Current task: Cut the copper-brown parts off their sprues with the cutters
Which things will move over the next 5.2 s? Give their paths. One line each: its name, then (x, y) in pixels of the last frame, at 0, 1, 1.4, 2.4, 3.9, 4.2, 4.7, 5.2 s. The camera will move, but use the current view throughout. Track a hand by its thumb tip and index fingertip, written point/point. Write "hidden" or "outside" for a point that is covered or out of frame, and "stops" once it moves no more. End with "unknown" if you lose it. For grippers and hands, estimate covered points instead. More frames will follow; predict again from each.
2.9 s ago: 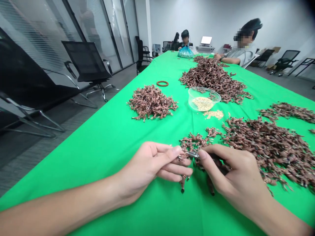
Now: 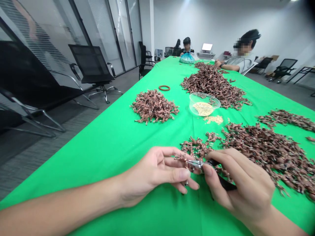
black-handled metal cutters: (209, 166) (210, 170) (212, 174) (209, 175) (207, 167) (208, 169) stops
left hand: (195, 176)/(195, 167) (194, 177)/(193, 167) (194, 179)/(199, 168) (192, 180)/(199, 160) (193, 173)/(193, 154) (195, 172)/(189, 159) (194, 171)/(194, 161) (200, 182)/(190, 165)
right hand: (207, 166)/(208, 160) (204, 171)/(210, 162) (204, 172)/(211, 164) (203, 174)/(207, 168) (203, 163)/(204, 171) (206, 166)/(208, 162) (200, 169)/(207, 161) (200, 169)/(209, 164)

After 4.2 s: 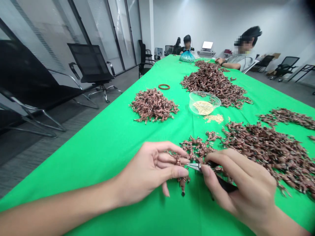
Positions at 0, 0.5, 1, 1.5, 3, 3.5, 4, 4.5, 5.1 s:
black-handled metal cutters: (208, 169) (207, 170) (207, 171) (206, 171) (265, 188) (304, 202) hidden hidden hidden
copper-brown plastic part on sprue: (181, 170) (184, 171) (185, 170) (183, 169) (135, 116) hidden hidden hidden hidden
left hand: (194, 173)/(189, 158) (194, 172)/(193, 161) (199, 183)/(189, 165) (198, 180)/(183, 162) (142, 116)/(143, 112) (136, 120)/(135, 109) (194, 195)/(194, 167) (183, 181)/(178, 172) (164, 151)/(163, 150)
right hand: (206, 166)/(207, 162) (200, 169)/(207, 161) (200, 169)/(209, 164) (198, 169)/(207, 162) (275, 190)/(267, 181) (299, 194)/(274, 190) (290, 196)/(275, 210) (265, 202)/(259, 212) (263, 203)/(265, 219)

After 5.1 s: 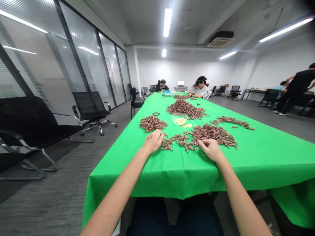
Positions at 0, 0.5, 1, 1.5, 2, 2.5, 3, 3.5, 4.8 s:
copper-brown plastic part on sprue: hidden hidden hidden hidden (160, 136) (161, 136) (165, 138) (169, 140) (168, 141)
left hand: (164, 135)/(163, 138) (161, 138)/(159, 142) (161, 136)/(159, 138) (161, 137)/(160, 138) (161, 138)/(162, 136) (167, 137)/(165, 138) (169, 141)/(168, 138) (171, 144)/(173, 139) (171, 147)/(170, 141)
right hand: (198, 142)/(204, 151) (199, 143)/(202, 152) (199, 144)/(202, 152) (199, 144)/(201, 152) (199, 144)/(201, 152) (196, 138)/(198, 147) (182, 140)/(184, 148) (178, 144)/(180, 146) (178, 144)/(181, 146)

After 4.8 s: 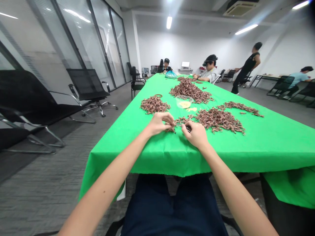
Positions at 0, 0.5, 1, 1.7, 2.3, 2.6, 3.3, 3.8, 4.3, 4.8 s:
black-handled metal cutters: (187, 127) (188, 126) (186, 128) (187, 127) (194, 125) (193, 125) (186, 128) stops
right hand: (182, 126)/(184, 129) (183, 126)/(186, 129) (181, 127)/(184, 130) (182, 126)/(185, 129) (188, 120)/(189, 128) (188, 121)/(188, 129) (181, 126)/(184, 129) stops

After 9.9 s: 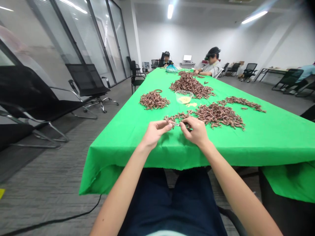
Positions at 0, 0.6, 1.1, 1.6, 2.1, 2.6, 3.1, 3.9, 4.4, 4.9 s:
left hand: (174, 126)/(175, 123) (171, 123)/(175, 126) (172, 123)/(174, 126) (173, 124)/(176, 127) (174, 125)/(178, 126) (173, 124)/(176, 128) (173, 124)/(175, 130) (173, 124)/(175, 130) (172, 123)/(176, 124) (172, 124)/(177, 125)
right hand: (181, 124)/(182, 126) (178, 125)/(181, 125) (177, 126)/(182, 126) (178, 127)/(183, 127) (181, 125)/(183, 128) (179, 127)/(183, 125) (178, 130)/(182, 126) (181, 128)/(184, 127) (180, 125)/(182, 129) (179, 126)/(182, 131)

